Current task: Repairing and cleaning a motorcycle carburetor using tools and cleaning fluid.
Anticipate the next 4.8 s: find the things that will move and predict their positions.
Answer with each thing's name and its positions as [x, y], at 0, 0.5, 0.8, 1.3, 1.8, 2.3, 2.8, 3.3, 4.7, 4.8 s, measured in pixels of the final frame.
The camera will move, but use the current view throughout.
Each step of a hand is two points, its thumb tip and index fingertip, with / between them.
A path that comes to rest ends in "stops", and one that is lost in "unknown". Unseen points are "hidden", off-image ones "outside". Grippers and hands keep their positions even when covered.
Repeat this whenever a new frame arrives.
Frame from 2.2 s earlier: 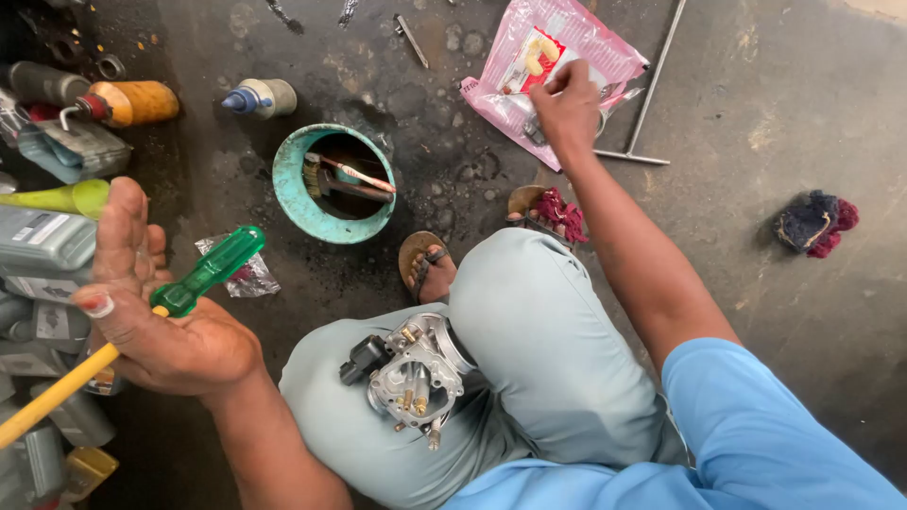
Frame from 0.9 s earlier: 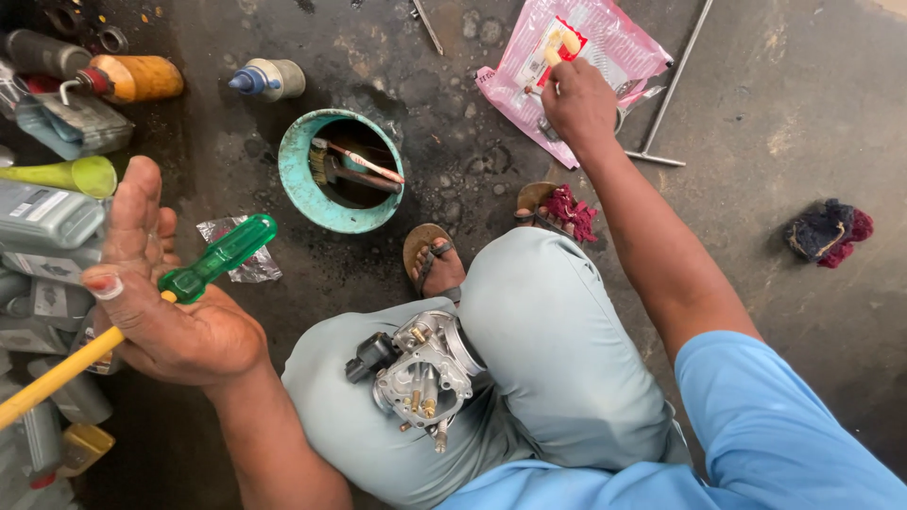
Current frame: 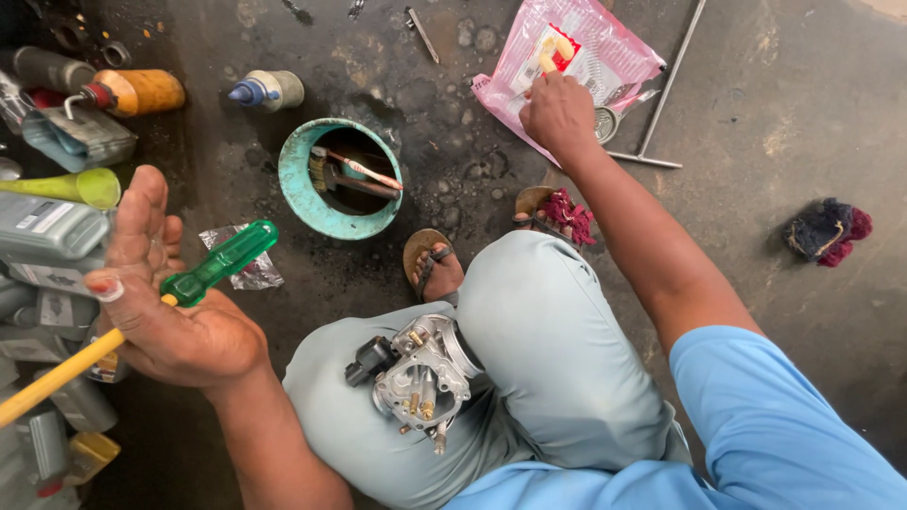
screwdriver with green handle and yellow shaft: [85, 360] [82, 361] [82, 356] [30, 466] outside outside [106, 501] outside outside outside
cream plastic carburetor float: [554, 52] [554, 52] [550, 49] [553, 113] [426, 391] [280, 500] [236, 398] [173, 434] outside [331, 458]
maroon cleaning rag: [568, 215] [568, 215] [568, 215] [568, 215] hidden hidden hidden [564, 169] [371, 418] [380, 476]
left hand: [100, 289]/[151, 193] [87, 291]/[146, 196] [93, 289]/[148, 196] [53, 384]/[116, 291] outside/[333, 420] outside/[261, 479] [210, 461]/[217, 400] [161, 509]/[159, 452] outside [401, 485]/[289, 469]
right hand: [530, 104]/[535, 97] [581, 71]/[571, 75] [533, 73]/[555, 53] [596, 133]/[564, 127] [507, 409]/[435, 369] [541, 273]/[497, 241] [555, 184]/[564, 181] [555, 183]/[561, 180] [378, 331]/[396, 322] [413, 318]/[404, 284]

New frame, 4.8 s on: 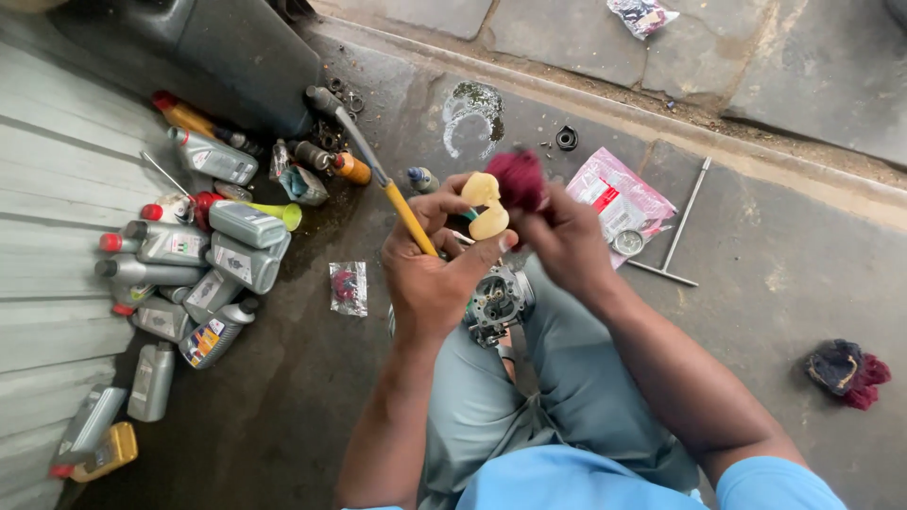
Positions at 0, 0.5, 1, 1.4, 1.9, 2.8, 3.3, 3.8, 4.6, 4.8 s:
screwdriver with green handle and yellow shaft: [411, 224] [468, 226] [399, 214] [437, 219] [454, 237] [517, 291] [494, 299] [489, 296] [465, 269] [422, 233]
cream plastic carburetor float: [485, 205] [497, 210] [459, 217] [501, 221] [513, 247] [517, 252] [520, 255] [511, 252] [493, 237] [490, 242]
maroon cleaning rag: [517, 180] [532, 213] [651, 172] [587, 207] [553, 217] [525, 222] [580, 196] [579, 210] [770, 273] [728, 322]
left hand: [508, 237]/[468, 201] [513, 233]/[478, 178] [466, 261]/[458, 190] [494, 256]/[501, 208] [497, 259]/[502, 231] [542, 276]/[490, 233] [547, 283]/[486, 243] [541, 276]/[476, 240] [517, 259]/[447, 214] [453, 254]/[474, 227]
right hand: [518, 217]/[518, 203] [523, 231]/[508, 218] [642, 176]/[649, 178] [580, 251]/[578, 229] [537, 234]/[541, 220] [547, 223]/[540, 218] [576, 191]/[548, 191] [579, 209]/[562, 211] [760, 266]/[725, 289] unknown

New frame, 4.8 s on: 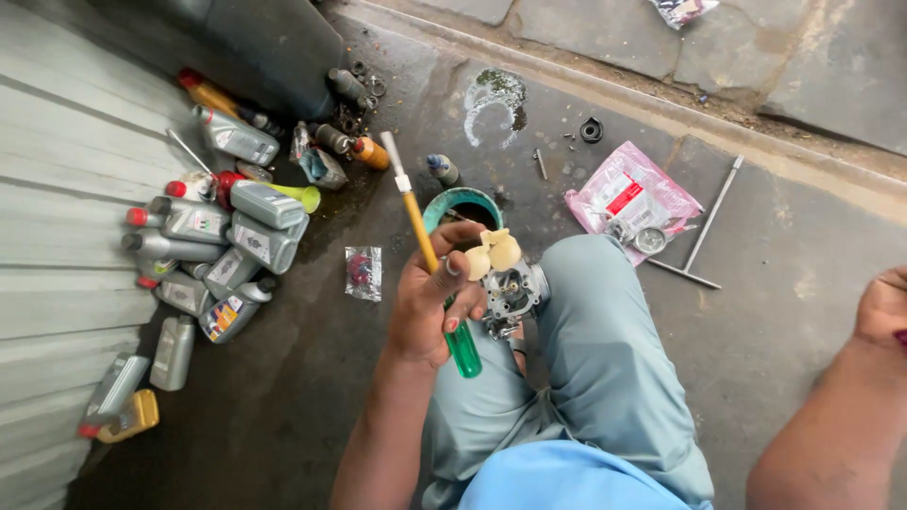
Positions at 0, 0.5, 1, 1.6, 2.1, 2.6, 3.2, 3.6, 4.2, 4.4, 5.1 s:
screwdriver with green handle and yellow shaft: [424, 244] [448, 367] [326, 331] [322, 333] [328, 331] [319, 325] [296, 330] [330, 326] [401, 312] [423, 309] [444, 315]
cream plastic carburetor float: [492, 254] [518, 433] [385, 342] [369, 343] [378, 341] [370, 335] [344, 335] [385, 331] [462, 319] [471, 305] [497, 312]
maroon cleaning rag: [730, 334] [706, 356] [684, 345] stops
left hand: [455, 266]/[475, 237] [451, 421]/[505, 382] [347, 371]/[382, 331] [322, 368]/[367, 332] [334, 368]/[376, 333] [323, 360]/[366, 327] [296, 366]/[350, 333] [346, 358]/[384, 333] [422, 337]/[455, 315] [427, 315]/[467, 313] [456, 319]/[481, 322]

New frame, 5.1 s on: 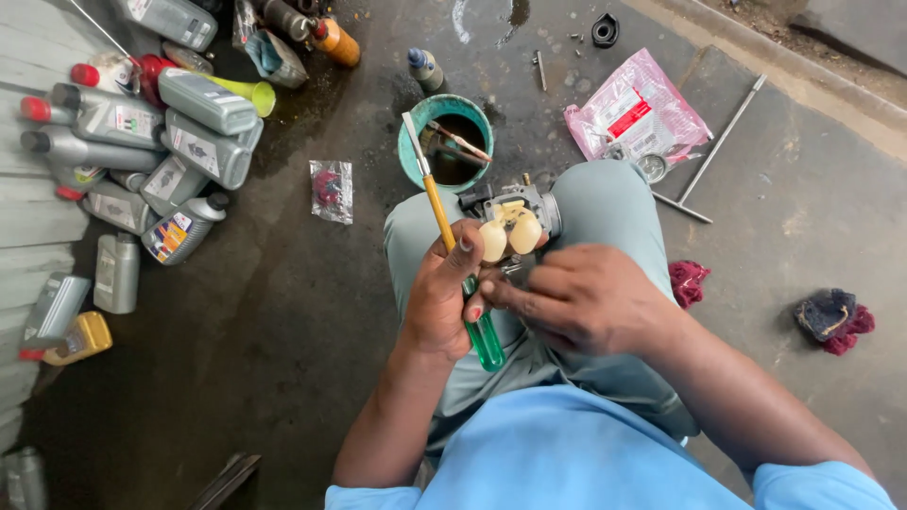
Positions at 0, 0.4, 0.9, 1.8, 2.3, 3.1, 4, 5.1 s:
screwdriver with green handle and yellow shaft: [445, 229] [441, 226] [441, 223] [419, 244] [438, 248] [427, 250] [450, 413] [521, 329]
cream plastic carburetor float: [509, 231] [500, 227] [500, 227] [507, 241] [522, 245] [515, 248] [469, 407] hidden
small metal float needle valve: hidden hidden hidden [656, 224] [643, 227] [635, 249] [638, 254] [585, 330]
left hand: [462, 235]/[486, 241] [449, 228]/[484, 242] [451, 239]/[488, 252] [514, 275]/[476, 231] [531, 281]/[488, 233] [520, 285]/[481, 236] [465, 434]/[456, 391] [569, 336]/[572, 316]
right hand: [540, 310]/[498, 269] [670, 232]/[656, 220] [675, 225]/[653, 213] [678, 225]/[663, 214] [660, 232]/[648, 215] [642, 266]/[649, 253] [644, 264]/[672, 237] [588, 344]/[614, 343]

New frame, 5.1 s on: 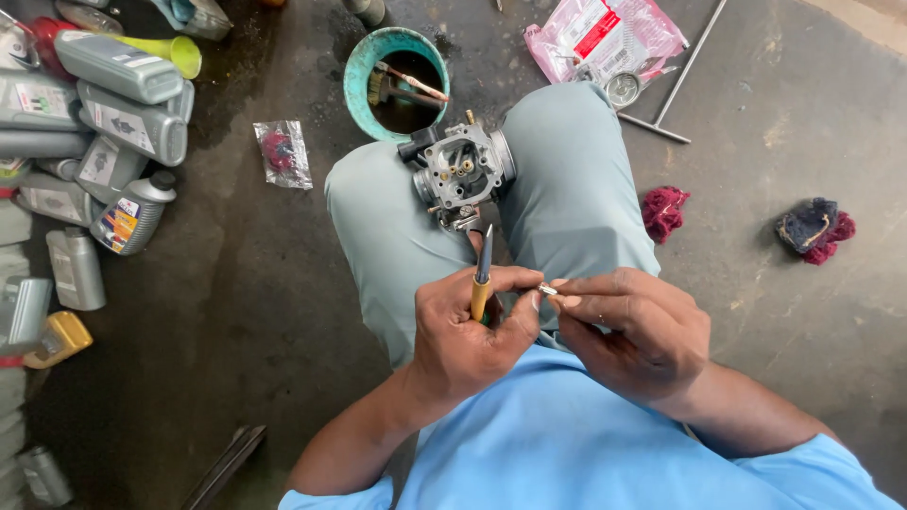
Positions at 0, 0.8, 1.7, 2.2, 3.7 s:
screwdriver with green handle and yellow shaft: [480, 297] [498, 261] [518, 313] [501, 304] [494, 262]
small metal float needle valve: [547, 289] [547, 296] [553, 294] [547, 304] [528, 294]
left hand: [531, 298]/[533, 276] [528, 277]/[534, 294] [541, 296]/[543, 288] [529, 296]/[540, 297] [516, 279]/[519, 303]
right hand: [552, 304]/[577, 300] [549, 313]/[569, 307] [565, 301]/[582, 297] [547, 327]/[564, 319] [636, 217]/[631, 212]

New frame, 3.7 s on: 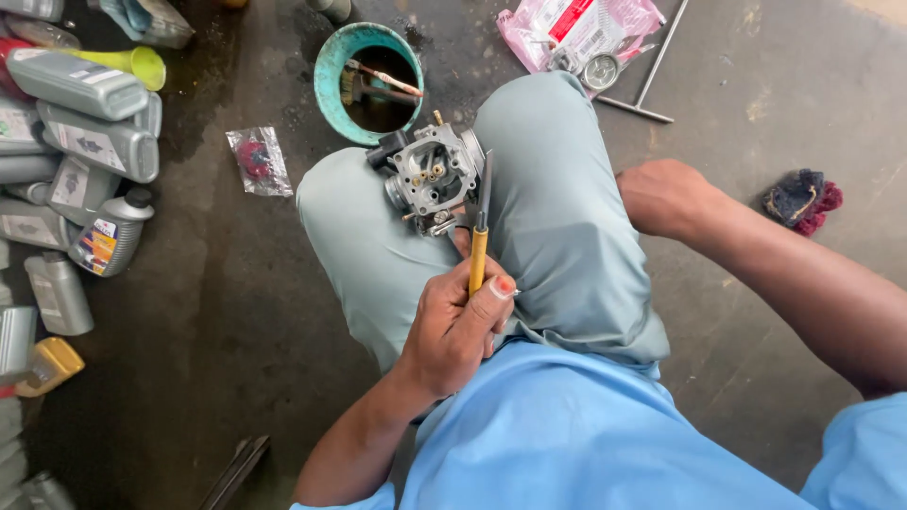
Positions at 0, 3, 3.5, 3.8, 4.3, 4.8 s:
screwdriver with green handle and yellow shaft: [478, 261] hidden hidden hidden [491, 191] [507, 143]
small metal float needle valve: [514, 292] hidden hidden hidden [642, 164] [609, 142]
right hand: [627, 202]/[622, 197] [559, 287]/[543, 258] [531, 279]/[523, 263] [530, 289]/[533, 280] [665, 167]/[647, 179] [646, 146]/[625, 145]

